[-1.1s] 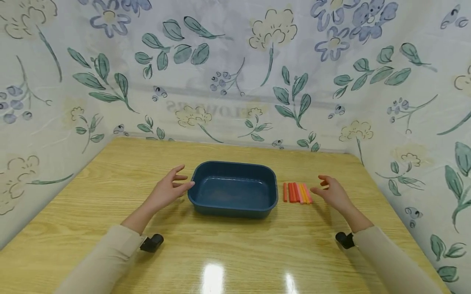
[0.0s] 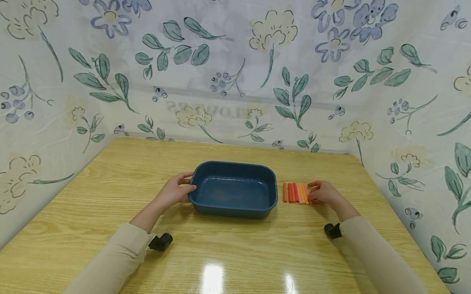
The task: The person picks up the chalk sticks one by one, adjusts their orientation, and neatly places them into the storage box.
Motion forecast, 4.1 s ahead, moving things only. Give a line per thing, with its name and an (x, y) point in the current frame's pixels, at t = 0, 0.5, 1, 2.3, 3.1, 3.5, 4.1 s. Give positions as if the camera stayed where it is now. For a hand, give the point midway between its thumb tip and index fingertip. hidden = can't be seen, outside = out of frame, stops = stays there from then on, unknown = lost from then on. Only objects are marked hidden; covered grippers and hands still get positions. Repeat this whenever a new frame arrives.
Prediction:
pink chalk stick: (308, 193) (306, 191) (308, 192) (305, 176) (302, 167) (297, 165) (289, 164)
right hand: (294, 191) (294, 192) (296, 190) (293, 177) (289, 169) (284, 166) (276, 166)

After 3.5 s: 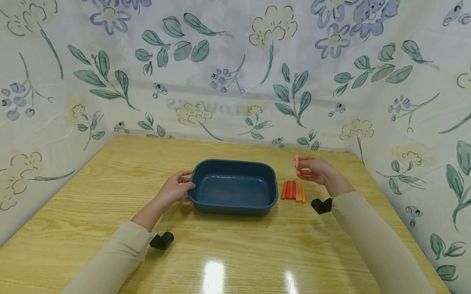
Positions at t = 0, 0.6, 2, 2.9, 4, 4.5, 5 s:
pink chalk stick: (297, 162) (289, 161) (272, 160) (259, 161) (241, 161) (229, 164) (222, 165)
right hand: (283, 163) (276, 163) (260, 161) (246, 161) (228, 160) (217, 163) (209, 165)

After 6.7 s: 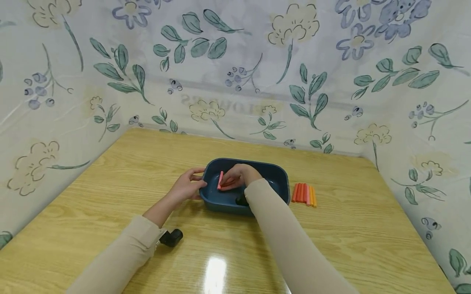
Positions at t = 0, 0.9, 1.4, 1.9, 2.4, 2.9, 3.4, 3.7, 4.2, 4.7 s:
right hand: (208, 182) (208, 170) (211, 157) (221, 152) (235, 153) (253, 153) (273, 157) (280, 161) (289, 170) (298, 178)

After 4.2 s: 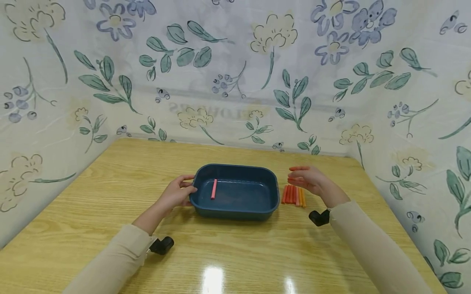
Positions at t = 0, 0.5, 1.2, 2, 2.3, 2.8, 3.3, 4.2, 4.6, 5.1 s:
yellow-orange chalk stick: (303, 197) (303, 197) (303, 197) (303, 197) (305, 196) (302, 192) (299, 185) (286, 171) (278, 167) (269, 164)
right hand: (277, 172) (286, 179) (291, 190) (289, 195) (291, 193) (288, 187) (286, 180) (273, 169) (265, 165) (255, 162)

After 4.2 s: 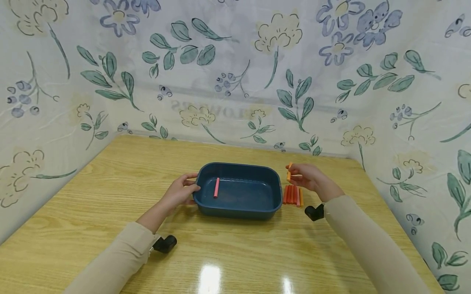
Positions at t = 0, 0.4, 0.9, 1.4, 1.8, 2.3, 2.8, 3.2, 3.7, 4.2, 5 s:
yellow-orange chalk stick: (289, 171) (281, 167) (272, 164) (262, 162) (252, 162) (239, 163) (228, 166) (224, 172) (222, 178) (220, 184) (219, 188)
right hand: (275, 168) (267, 164) (257, 161) (248, 159) (238, 159) (225, 161) (215, 163) (210, 170) (209, 177) (208, 183) (208, 186)

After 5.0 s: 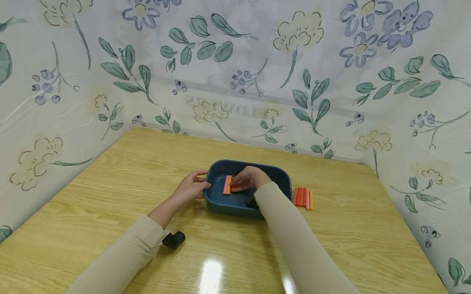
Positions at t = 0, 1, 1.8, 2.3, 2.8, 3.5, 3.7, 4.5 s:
right hand: (219, 183) (222, 168) (236, 158) (251, 159) (265, 166) (282, 171) (284, 174) (296, 185)

